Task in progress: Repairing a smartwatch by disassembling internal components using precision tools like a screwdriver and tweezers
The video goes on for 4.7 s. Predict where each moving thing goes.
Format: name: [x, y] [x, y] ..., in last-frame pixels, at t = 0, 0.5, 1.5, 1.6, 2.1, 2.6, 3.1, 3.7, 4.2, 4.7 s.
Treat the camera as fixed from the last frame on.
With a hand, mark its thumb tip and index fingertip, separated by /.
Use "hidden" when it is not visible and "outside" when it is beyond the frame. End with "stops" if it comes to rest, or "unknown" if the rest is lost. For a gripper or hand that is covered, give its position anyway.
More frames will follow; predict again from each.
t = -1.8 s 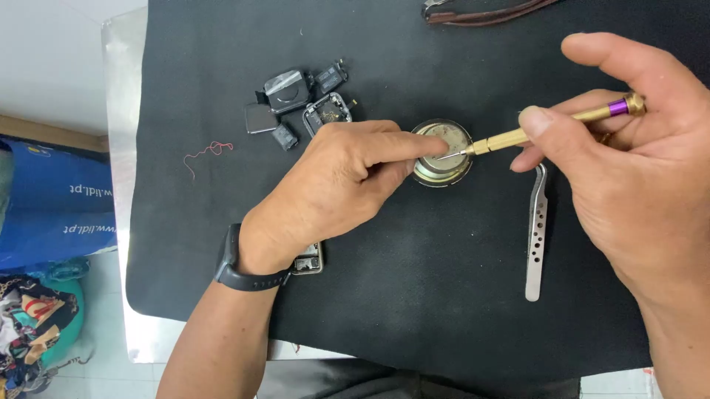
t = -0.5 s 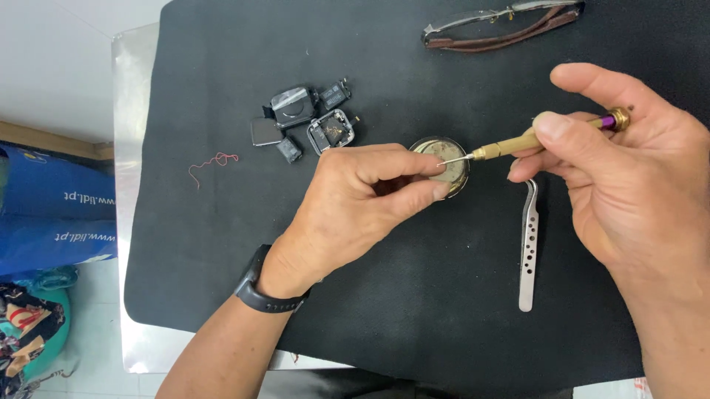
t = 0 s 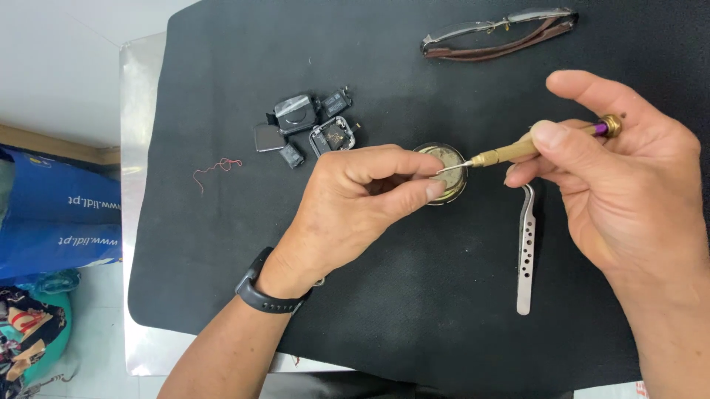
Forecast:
gold precision screwdriver: [530, 147] [532, 148] [533, 149] [533, 148] [552, 157] [558, 164] [555, 171] [555, 171] [554, 169] [560, 159]
left hand: [441, 188]/[450, 176] [441, 185]/[447, 175] [436, 173]/[441, 167] [436, 172]/[442, 164] [423, 145]/[430, 185] [423, 151]/[427, 192] [424, 152]/[428, 189] [427, 153]/[431, 189] [426, 150]/[436, 187] [417, 145]/[437, 172]
right hand: [540, 131]/[546, 80] [541, 123]/[540, 95] [537, 129]/[551, 89] [538, 128]/[552, 86] [572, 139]/[609, 88] [582, 150]/[624, 96] [567, 162]/[626, 107] [564, 156]/[620, 111] [566, 155]/[619, 107] [581, 142]/[627, 93]

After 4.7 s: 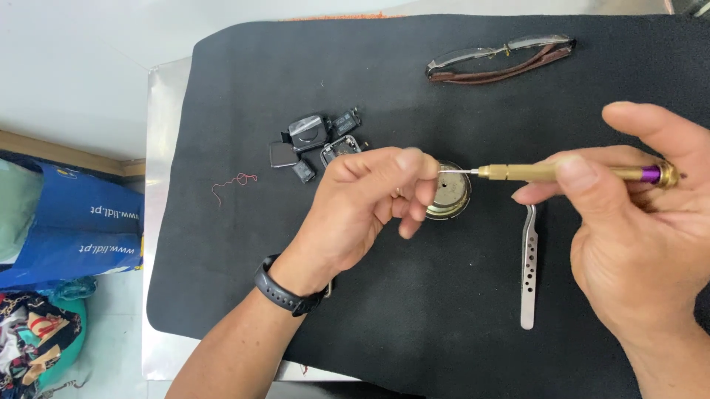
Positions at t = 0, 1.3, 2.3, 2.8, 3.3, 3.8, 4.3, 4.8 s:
gold precision screwdriver: [552, 173] [555, 173] [552, 160] [553, 160] [558, 157] [560, 156] [571, 168] hidden
left hand: [414, 159]/[434, 184] [418, 163]/[433, 180] [403, 147]/[413, 166] [377, 142]/[402, 159] [372, 145]/[406, 146] [355, 129]/[372, 158] [297, 115]/[273, 169] [329, 185]/[329, 195]
right hand: [571, 157]/[613, 111] [574, 157]/[623, 110] [580, 135]/[605, 102] [582, 137]/[567, 153] [590, 130]/[573, 138] [585, 120]/[591, 174] [602, 130]/[595, 150] unknown

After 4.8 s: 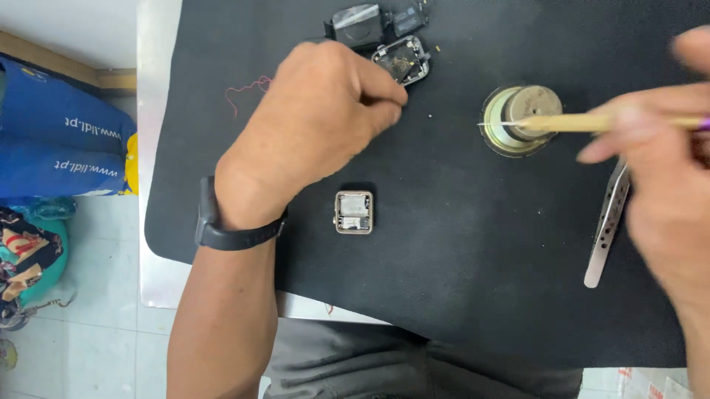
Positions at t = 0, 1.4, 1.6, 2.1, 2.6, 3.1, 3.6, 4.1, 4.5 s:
gold precision screwdriver: hidden [683, 94] [674, 122] [662, 110] [675, 110] [676, 108] [676, 134] [660, 148] [651, 143]
tiny screw: [429, 115] hidden hidden hidden hidden hidden hidden [489, 125] [487, 119]
left hand: [384, 106]/[383, 118] [420, 103]/[405, 120] [463, 102]/[469, 103] [403, 109]/[382, 128] [373, 112]/[379, 134] [381, 112]/[395, 138] [481, 114]/[482, 118] [496, 118]/[495, 144] [497, 116]/[500, 137]

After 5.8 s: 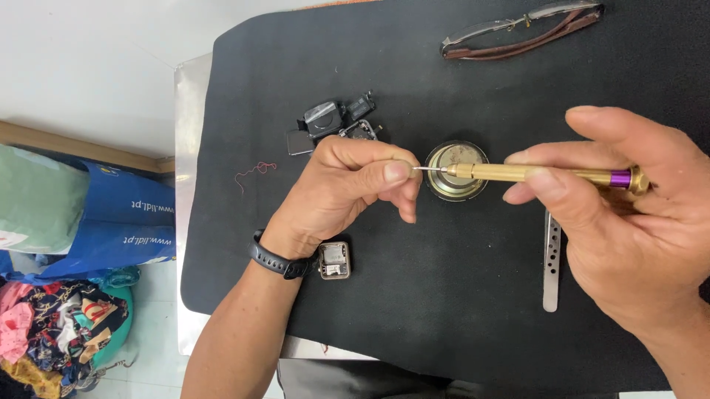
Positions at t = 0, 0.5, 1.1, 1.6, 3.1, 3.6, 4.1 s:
gold precision screwdriver: [527, 174] [524, 182] [520, 178] [523, 177] [585, 103] [496, 207] hidden
open gold smartwatch case: [334, 260] [334, 260] [334, 260] [334, 260] [334, 260] [313, 267] [301, 278]
tiny screw: [415, 167] [413, 167] [409, 168] [419, 167] hidden [416, 237] hidden
left hand: [404, 170]/[418, 185] [404, 168]/[417, 186] [403, 167]/[417, 187] [409, 167]/[420, 184] [291, 219]/[294, 199] [313, 273]/[310, 254] [295, 278]/[295, 273]
right hand: [537, 172]/[578, 118] [529, 184]/[564, 136] [528, 181]/[564, 131] [529, 170]/[566, 123] [617, 114]/[615, 89] [502, 204]/[490, 198] unknown

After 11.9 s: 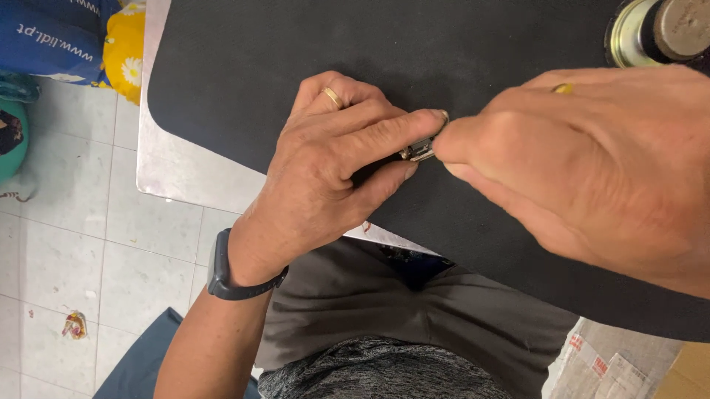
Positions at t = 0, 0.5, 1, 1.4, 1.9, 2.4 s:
gold precision screwdriver: hidden hidden [494, 134] outside [678, 75] outside
open gold smartwatch case: [424, 142] [418, 146] [427, 144] [441, 39] outside outside
left hand: [415, 154]/[435, 114] [415, 150]/[434, 122] [418, 154]/[437, 117] [411, 36]/outside outside unknown

